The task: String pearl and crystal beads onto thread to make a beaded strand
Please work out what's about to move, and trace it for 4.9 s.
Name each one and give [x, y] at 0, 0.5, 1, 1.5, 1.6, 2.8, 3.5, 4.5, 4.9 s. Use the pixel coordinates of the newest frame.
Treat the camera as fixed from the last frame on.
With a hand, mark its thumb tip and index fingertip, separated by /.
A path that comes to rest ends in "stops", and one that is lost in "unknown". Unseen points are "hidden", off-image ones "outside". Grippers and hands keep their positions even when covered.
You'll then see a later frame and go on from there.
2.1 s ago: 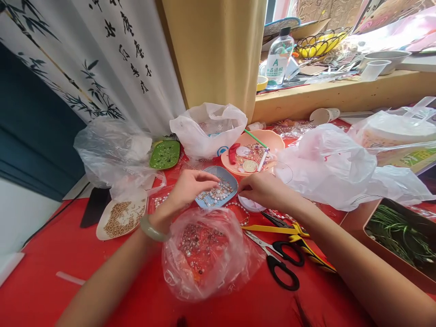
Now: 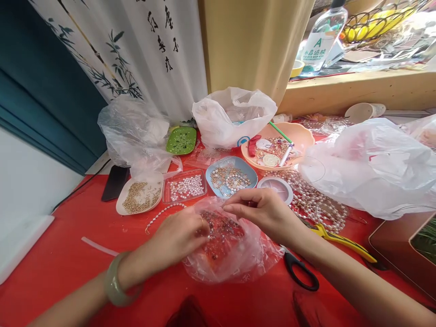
thin clear beading thread with beads: [223, 208] [231, 196] [232, 196] [227, 199] [226, 199] [233, 206] [228, 211] [222, 207] [223, 210]
left hand: [207, 235]/[210, 237] [228, 201]/[222, 198] [229, 202]/[224, 199] [227, 200]/[223, 198] [225, 199]/[223, 200] [217, 230]/[218, 233] [219, 208]/[219, 204] [220, 211]/[219, 198] [202, 236]/[205, 248]
right hand: [225, 206]/[225, 215] [236, 194]/[233, 199] [236, 191]/[233, 197] [230, 196]/[227, 202] [229, 197]/[225, 203] [236, 206]/[236, 211] [237, 213]/[235, 220] [226, 210]/[226, 216] [222, 211]/[226, 218]

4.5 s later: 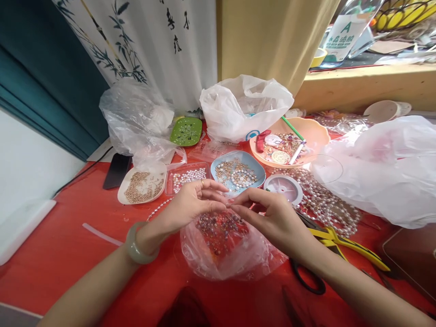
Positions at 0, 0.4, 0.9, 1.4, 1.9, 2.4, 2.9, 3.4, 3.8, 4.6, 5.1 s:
thin clear beading thread with beads: [230, 203] [231, 207] [230, 208] [231, 208] [230, 208] [230, 208] [231, 209] [228, 206] [229, 206] [230, 209] [229, 212]
left hand: [227, 208]/[226, 194] [205, 231]/[208, 244] [208, 236]/[211, 243] [221, 211]/[220, 207] [224, 202]/[223, 201] [225, 205]/[223, 201] [226, 208]/[224, 204] [218, 205]/[219, 203] [214, 222]/[221, 228] [221, 213]/[223, 211] [225, 205]/[225, 207]
right hand: [234, 207]/[233, 213] [230, 208]/[233, 215] [231, 210]/[233, 215] [232, 208]/[234, 216] [235, 210]/[236, 219] [236, 209]/[237, 219] [237, 212]/[236, 219] [230, 207]/[230, 215] [230, 206]/[232, 213] [231, 210]/[233, 218] [233, 214]/[235, 224]

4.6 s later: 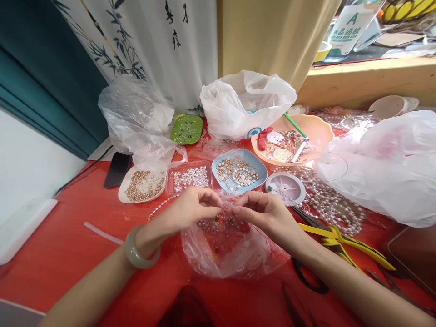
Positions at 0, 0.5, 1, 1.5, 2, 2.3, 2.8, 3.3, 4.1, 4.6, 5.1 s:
thin clear beading thread with beads: [232, 208] [230, 211] [229, 211] [229, 211] [228, 211] [228, 208] [228, 214] [226, 217] [227, 221] [224, 254] [230, 244]
left hand: [222, 211]/[225, 210] [226, 204]/[226, 206] [226, 204]/[224, 203] [226, 204]/[223, 204] [227, 204]/[224, 205] [226, 206]/[227, 202] [196, 229]/[195, 239] [206, 235]/[208, 243] [220, 231]/[222, 230] [229, 214]/[226, 218] [253, 216]/[247, 217]
right hand: [232, 209]/[234, 217] [234, 213]/[237, 223] [234, 214]/[235, 223] [235, 213]/[236, 222] [234, 213]/[235, 223] [231, 210]/[231, 218] [227, 213]/[231, 221] [225, 217]/[228, 225] [229, 224]/[229, 226] [229, 260]/[225, 261] [233, 249]/[233, 253]

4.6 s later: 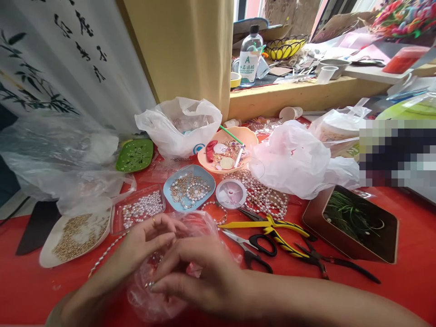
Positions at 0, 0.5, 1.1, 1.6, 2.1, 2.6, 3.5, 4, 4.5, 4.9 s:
thin clear beading thread with beads: [149, 285] [155, 271] [177, 222] [175, 222] [175, 223] [174, 228] [175, 223] stops
left hand: [175, 235]/[173, 239] [194, 230]/[190, 232] [171, 214]/[171, 209] [171, 218]/[170, 213] [173, 220]/[171, 215] [160, 252]/[164, 257] [165, 270]/[166, 272] [170, 283]/[173, 278] [161, 214]/[164, 208] [169, 214]/[172, 211]
right hand: [152, 290]/[152, 291] [155, 276]/[160, 279] [174, 225]/[182, 236] [174, 226]/[181, 237] [173, 227]/[181, 236] [173, 227]/[178, 235] [175, 224]/[180, 233] [175, 222]/[180, 230] [173, 223]/[180, 231] [172, 226]/[179, 232]

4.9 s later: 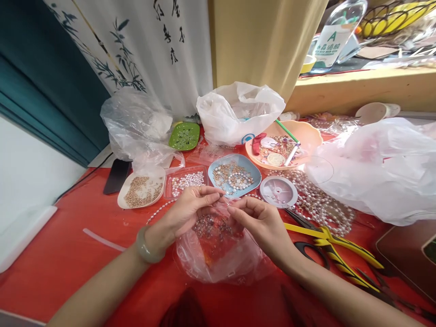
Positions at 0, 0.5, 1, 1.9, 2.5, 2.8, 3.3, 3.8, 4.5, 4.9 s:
thin clear beading thread with beads: [227, 204] [227, 205] [226, 205] [225, 209] [225, 209] [224, 210] [225, 210] [221, 214] stops
left hand: [221, 196]/[223, 194] [221, 198]/[222, 195] [223, 198]/[223, 196] [222, 206]/[222, 204] [210, 236]/[217, 244] [211, 247]/[212, 255] [216, 229]/[219, 230] [217, 209]/[215, 208] stops
right hand: [228, 208]/[231, 216] [228, 207]/[232, 217] [227, 208]/[231, 218] [224, 212]/[225, 214] [224, 212]/[227, 215] [224, 212]/[227, 216] [225, 212]/[228, 217] [221, 219]/[225, 221] [220, 217]/[224, 226] [219, 218]/[223, 227]

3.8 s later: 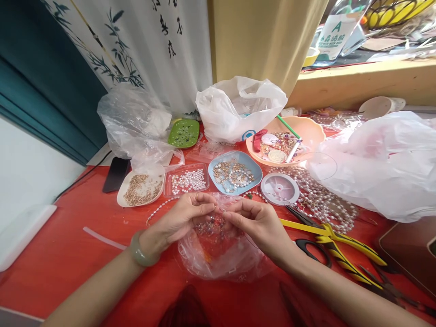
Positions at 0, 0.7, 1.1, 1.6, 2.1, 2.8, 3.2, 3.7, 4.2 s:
thin clear beading thread with beads: [221, 212] [220, 213] [220, 213] [220, 211] [221, 211] [221, 213] [230, 197] [291, 154] [301, 181]
left hand: [218, 206]/[215, 206] [216, 205]/[213, 205] [218, 207]/[215, 206] [216, 203]/[216, 199] [217, 205]/[214, 201] [218, 205]/[218, 206] [224, 191]/[219, 201] [283, 173]/[291, 159] [288, 183]/[294, 190]
right hand: [222, 217]/[226, 219] [221, 215]/[225, 224] [219, 216]/[224, 225] [221, 214]/[225, 222] [221, 214]/[225, 221] [221, 215]/[224, 221] [235, 196]/[215, 207] [300, 120]/[289, 135] [371, 25]/[366, 30]

